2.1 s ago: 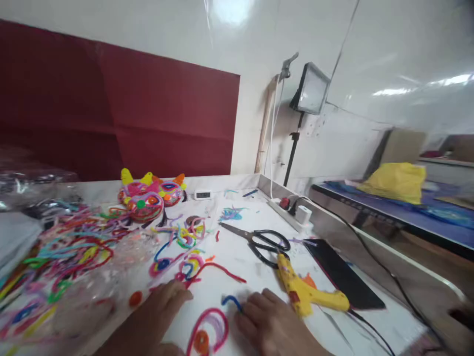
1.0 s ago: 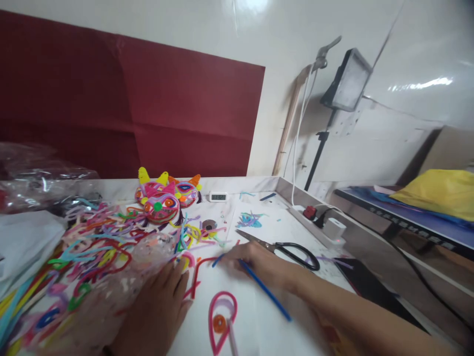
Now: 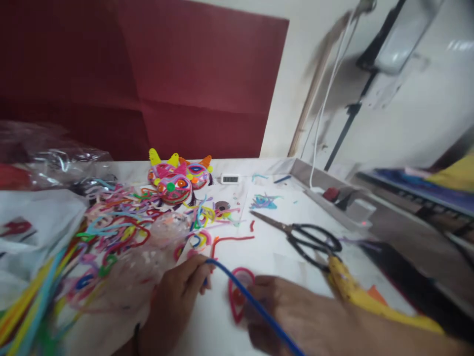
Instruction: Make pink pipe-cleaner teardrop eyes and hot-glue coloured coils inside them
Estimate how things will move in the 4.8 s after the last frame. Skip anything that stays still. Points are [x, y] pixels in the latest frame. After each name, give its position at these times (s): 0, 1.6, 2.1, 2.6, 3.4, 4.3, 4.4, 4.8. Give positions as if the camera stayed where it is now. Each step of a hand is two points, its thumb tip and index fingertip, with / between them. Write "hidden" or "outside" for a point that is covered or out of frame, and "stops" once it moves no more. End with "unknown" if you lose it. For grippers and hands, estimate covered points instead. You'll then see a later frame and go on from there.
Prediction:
long blue pipe cleaner: [250, 299] [243, 262] [251, 271] [253, 268] [268, 298] [265, 264] [265, 263] [271, 270]
yellow hot glue gun: [359, 297] [362, 293] [357, 285] [338, 259] [315, 229] stops
left hand: [210, 264]/[213, 281] [209, 263]/[205, 258] [214, 264]/[212, 267] [213, 263]/[212, 267] [215, 264]/[214, 273] [222, 296]/[222, 272] [221, 296]/[222, 276] [218, 291]/[223, 278]
right hand: [246, 332]/[256, 342] [390, 306]/[381, 300] [366, 287]/[361, 276] unknown

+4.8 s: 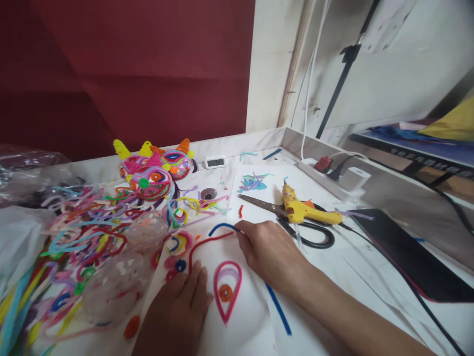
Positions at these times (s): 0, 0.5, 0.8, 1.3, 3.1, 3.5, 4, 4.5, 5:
long blue pipe cleaner: [257, 263] [264, 271] [267, 270] [266, 281] [302, 304] [309, 317] [291, 299] [281, 300] [274, 289]
left hand: [201, 295]/[208, 276] [202, 293]/[214, 283] [211, 304]/[219, 291] [211, 305]/[220, 290] outside/[235, 342] [238, 274]/[238, 281] [232, 277]/[237, 273] [230, 279]/[240, 277] [228, 275]/[236, 284]
right hand: [243, 235]/[238, 239] [249, 236]/[241, 242] [251, 233]/[245, 238] [249, 242]/[244, 249] [272, 258]/[263, 266] [278, 272]/[283, 290] [269, 274]/[259, 277] [264, 275]/[269, 290] [265, 278]/[273, 292]

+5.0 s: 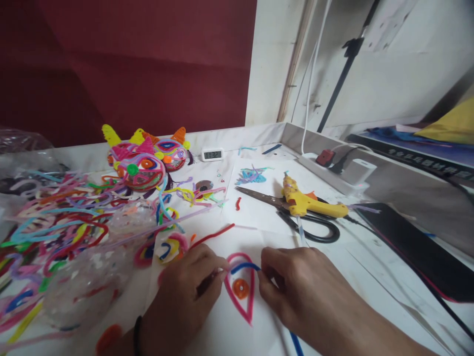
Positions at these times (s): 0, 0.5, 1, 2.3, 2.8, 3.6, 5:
long blue pipe cleaner: [274, 287] [271, 287] [271, 285] [269, 295] [268, 295] [268, 296] [265, 290]
left hand: [221, 270]/[230, 280] [217, 272]/[233, 285] [217, 275]/[232, 290] [226, 275]/[240, 284] [227, 278]/[239, 288] [228, 280]/[245, 283] [228, 276]/[239, 293]
right hand: [264, 275]/[273, 291] [263, 276]/[273, 290] [262, 275]/[270, 289] [261, 277]/[258, 288] [262, 282]/[259, 293] [263, 281]/[259, 291] [256, 281]/[254, 294]

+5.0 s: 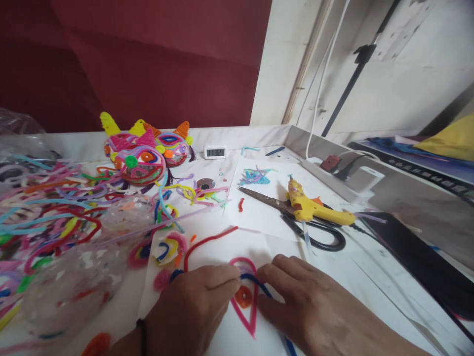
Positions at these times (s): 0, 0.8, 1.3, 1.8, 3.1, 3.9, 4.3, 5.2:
long blue pipe cleaner: [271, 300] [259, 302] [253, 315] [244, 313] [245, 333] [252, 323] stops
left hand: [231, 283]/[241, 302] [228, 283]/[240, 303] [229, 282]/[241, 300] [232, 283]/[241, 303] [238, 278]/[237, 293] [245, 284]/[242, 291] [247, 278]/[239, 286] [237, 268]/[246, 285]

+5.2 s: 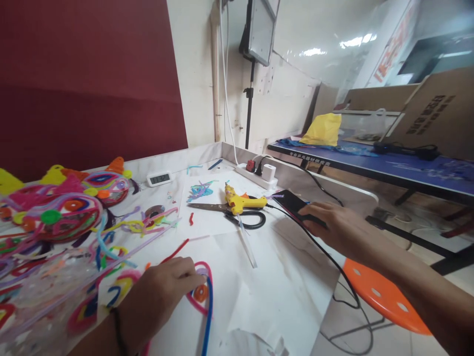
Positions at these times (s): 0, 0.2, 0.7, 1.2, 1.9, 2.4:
yellow hot glue gun: [241, 203] [241, 203] [254, 192] [261, 198] stops
black-handled scissors: [227, 210] [227, 210] [227, 210] [227, 210] [220, 206] [270, 243]
right hand: [308, 218]/[299, 218] [269, 212]/[263, 208] [262, 196]/[260, 190] [241, 215]/[240, 207] [234, 220]/[226, 196] [285, 245]/[263, 234]

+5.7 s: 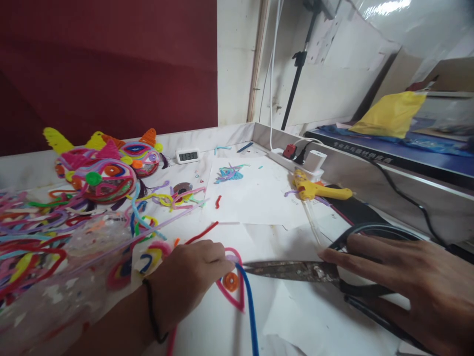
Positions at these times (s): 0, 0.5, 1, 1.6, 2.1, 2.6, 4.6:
long blue pipe cleaner: [251, 309] [254, 306] [255, 301] stops
black-handled scissors: hidden hidden [320, 272] [321, 274] [322, 274] [322, 274] [323, 285]

